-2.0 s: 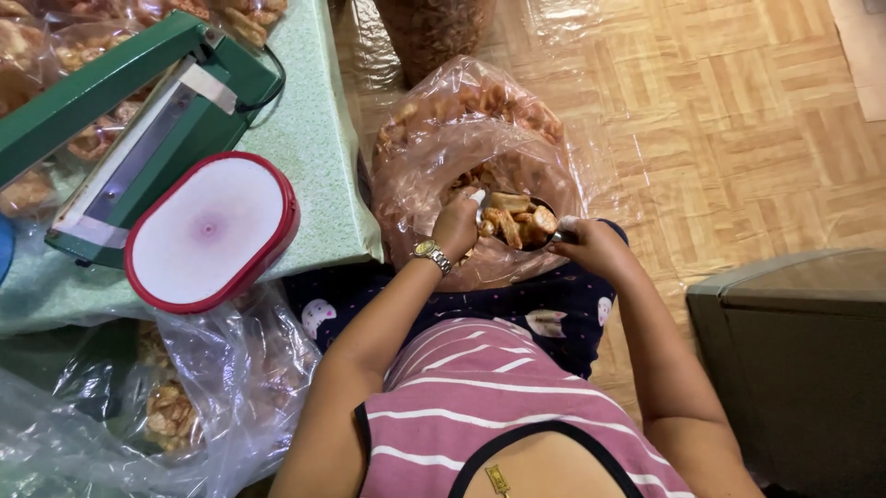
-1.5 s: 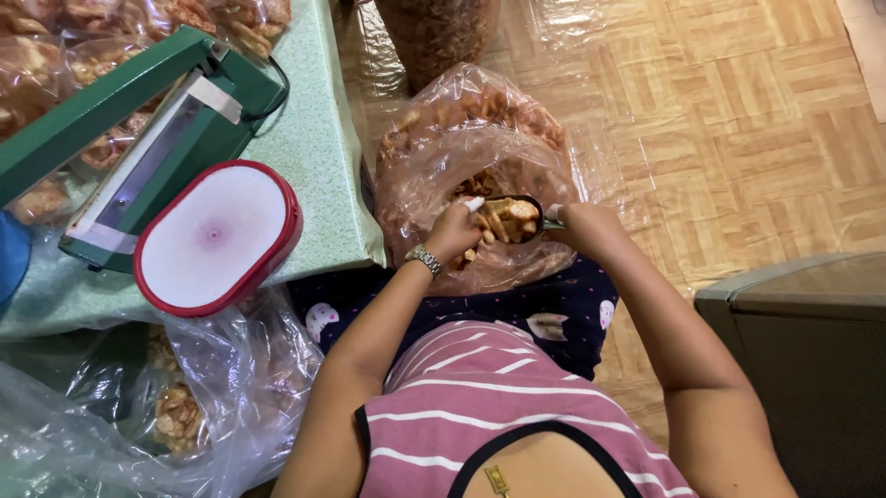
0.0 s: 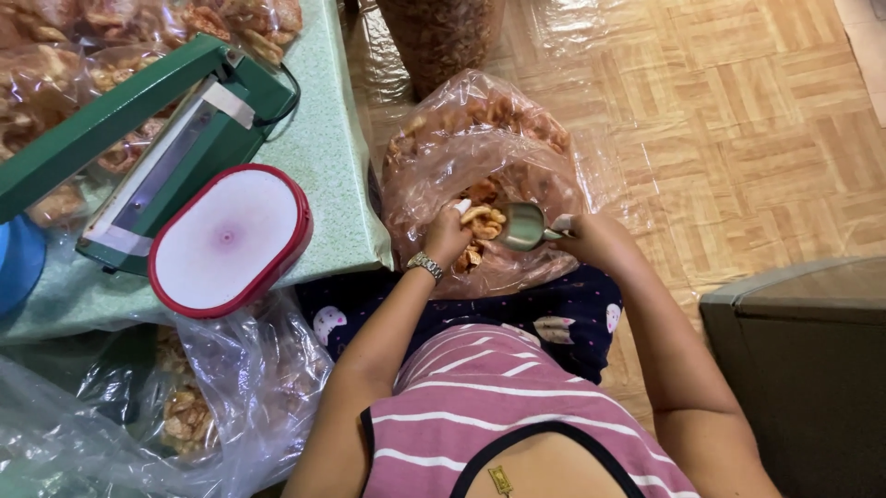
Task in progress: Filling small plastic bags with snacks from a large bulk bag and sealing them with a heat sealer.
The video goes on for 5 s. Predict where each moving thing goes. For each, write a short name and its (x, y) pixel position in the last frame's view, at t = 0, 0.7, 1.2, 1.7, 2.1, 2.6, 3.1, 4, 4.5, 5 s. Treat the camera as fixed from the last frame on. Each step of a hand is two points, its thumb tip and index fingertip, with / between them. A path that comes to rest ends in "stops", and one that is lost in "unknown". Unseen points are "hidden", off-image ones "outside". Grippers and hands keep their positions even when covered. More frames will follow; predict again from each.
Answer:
metal scoop: (529, 228) (485, 240) stops
small clear plastic snack bag: (480, 224) (474, 225) (468, 227) (449, 197) (322, 203) (127, 227) (119, 229) (81, 259) (146, 241) (206, 192)
green heat sealer: (163, 148) (163, 148) (163, 148) (163, 148) (163, 148) (163, 148) (163, 148) (163, 148) (163, 148) (135, 155)
left hand: (466, 232)/(464, 211) (464, 234)/(459, 222) (463, 238)/(462, 214) (434, 194)/(394, 139) (355, 246)/(275, 166) (191, 242)/(30, 212) (100, 196)/(19, 174) outside (27, 260)/outside (52, 190)/(57, 160)
right hand: (553, 247)/(559, 239) (494, 245)/(492, 216) (476, 234)/(482, 223) (463, 206)/(468, 198) (248, 251)/(191, 199) (156, 228)/(114, 177) (81, 210)/(43, 161) outside outside/(29, 139) (99, 110)/(121, 109)

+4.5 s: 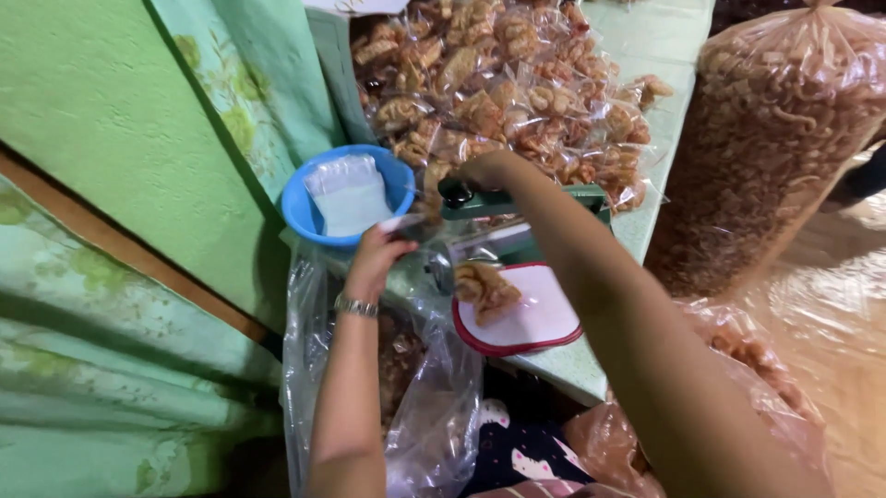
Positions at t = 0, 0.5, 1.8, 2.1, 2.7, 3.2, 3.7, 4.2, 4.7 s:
small clear plastic snack bag: (480, 284) (532, 279) (515, 271) (516, 272) (517, 270) (517, 270) (521, 272) (440, 286) hidden
green heat sealer: (515, 219) (514, 231) (526, 223) (525, 218) (515, 226) (539, 242) stops
left hand: (424, 250)/(416, 224) (471, 225)/(485, 212) (484, 168)/(467, 206) (484, 166)/(468, 205) (483, 170)/(467, 206) (489, 127)/(478, 136) (539, 258)/(508, 271) (456, 304)/(443, 294) (376, 277)/(352, 228)
right hand: (454, 176)/(475, 191) (515, 197)/(517, 200) (494, 201)/(516, 199) (497, 201)/(517, 200) (530, 192)/(540, 198) (722, 450)/(723, 441) outside (707, 495)/(704, 490) (686, 474)/(683, 468)

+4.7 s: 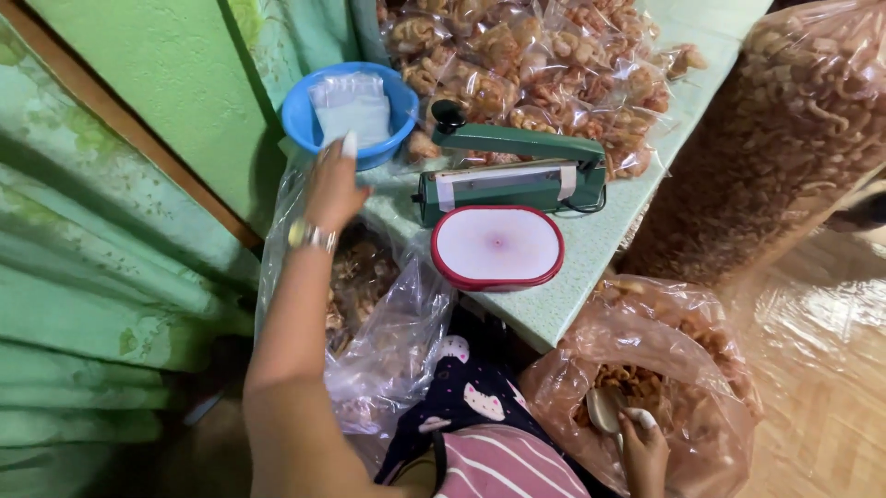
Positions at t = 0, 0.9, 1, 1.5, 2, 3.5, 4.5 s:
metal scoop: (608, 414) (609, 407) (609, 405) (610, 411) (610, 408) (590, 382) (616, 387)
small clear plastic snack bag: hidden hidden hidden (359, 95) (349, 91) (496, 294) (601, 403)
left hand: (366, 190)/(349, 136) (356, 152)/(362, 146) (359, 138)/(363, 137) (376, 124)/(356, 116) (341, 107)/(349, 91) (517, 302)/(501, 291) (580, 414)/(592, 405)
right hand: (624, 420)/(622, 415) (611, 427)/(609, 424) (610, 431)/(608, 428) (608, 434)/(607, 432) (605, 430)/(604, 428) (592, 366)/(602, 353) (607, 404)/(621, 393)

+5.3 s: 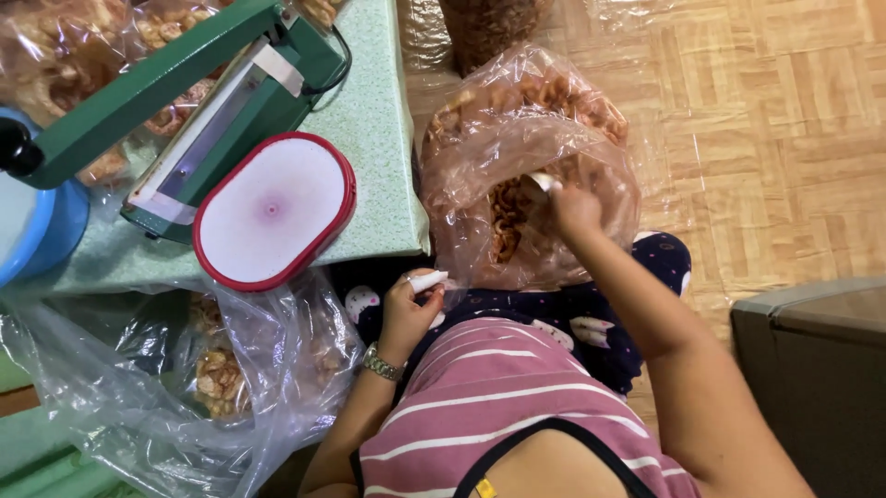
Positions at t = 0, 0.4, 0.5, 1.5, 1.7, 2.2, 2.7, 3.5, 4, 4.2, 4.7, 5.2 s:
metal scoop: (536, 188) (525, 189) (516, 196) (513, 236) (520, 241) (556, 220) (589, 216) (563, 222) (581, 223) (581, 234) (519, 258) (519, 258)
small clear plastic snack bag: (446, 292) (449, 291) (447, 288) (446, 277) (453, 268) (504, 218) (533, 208) (534, 218) (522, 214) (516, 213) (523, 211) (529, 217)
left hand: (444, 293)/(441, 280) (434, 295)/(440, 283) (436, 291)/(435, 277) (449, 289)/(461, 258) (453, 281)/(467, 250) (494, 218)/(497, 201) (526, 216)/(532, 192) (526, 222)/(532, 197) (505, 228)/(504, 216) (504, 227)/(496, 220) (515, 229)/(518, 213) (524, 206)/(540, 177)
right hand: (556, 197)/(554, 196) (543, 192)/(542, 194) (539, 210)/(539, 209) (516, 249)/(514, 238) (534, 261)/(531, 251) (575, 253)/(578, 234) (622, 245)/(628, 232) (579, 235)/(592, 224) (609, 245)/(623, 235) (601, 256)/(610, 247) (555, 222)/(561, 195) (550, 240)/(544, 198)

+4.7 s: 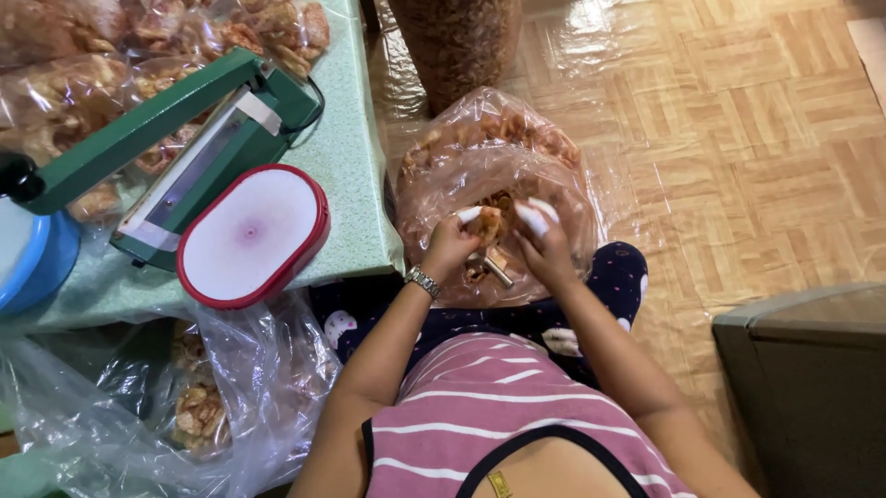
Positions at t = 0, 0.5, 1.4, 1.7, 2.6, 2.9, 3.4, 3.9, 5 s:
small clear plastic snack bag: (483, 227) (481, 225) (388, 208) (432, 271) (446, 272) (440, 272) (469, 267) (467, 255) (473, 257)
left hand: (477, 243)/(479, 229) (474, 215)/(486, 188) (415, 247)/(388, 235) (437, 307)/(425, 280) (457, 302)/(443, 270) (441, 296)/(434, 276) (443, 273)/(439, 256) (444, 273)/(445, 263) (448, 281)/(449, 270)
right hand: (512, 234)/(514, 208) (503, 246)/(492, 206) (426, 143)/(427, 97) (495, 233)/(489, 229) (488, 258)/(496, 261) (515, 255)/(511, 254) (511, 267)/(511, 254) (486, 243)/(496, 236) (489, 262)/(498, 253)

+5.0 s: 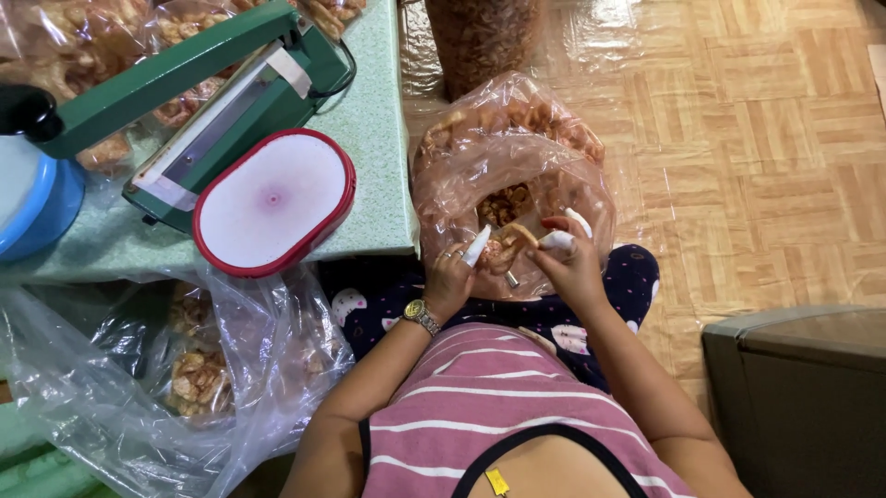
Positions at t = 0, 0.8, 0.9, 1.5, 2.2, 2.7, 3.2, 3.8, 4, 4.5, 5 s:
small clear plastic snack bag: (504, 249) (416, 211) (376, 198) (211, 160) (254, 161) (248, 161) (238, 150) (217, 157) (235, 166) (256, 176) (256, 174)
left hand: (471, 270)/(473, 260) (435, 244)/(386, 195) (416, 241)/(338, 163) (292, 191)/(179, 111) (311, 197)/(226, 133) (308, 180)/(199, 119) (303, 156)/(175, 111) (250, 158)/(150, 95) (235, 144)/(143, 98) (275, 159)/(171, 105) (216, 151)/(133, 113)
right hand: (526, 257)/(535, 248) (487, 211)/(486, 175) (431, 212)/(409, 134) (244, 167)/(215, 92) (268, 124)/(233, 111) (273, 175)/(271, 141) (268, 172)/(246, 128) (242, 154)/(213, 105) (245, 148)/(225, 108) (255, 125)/(242, 112) (262, 111)/(254, 96)

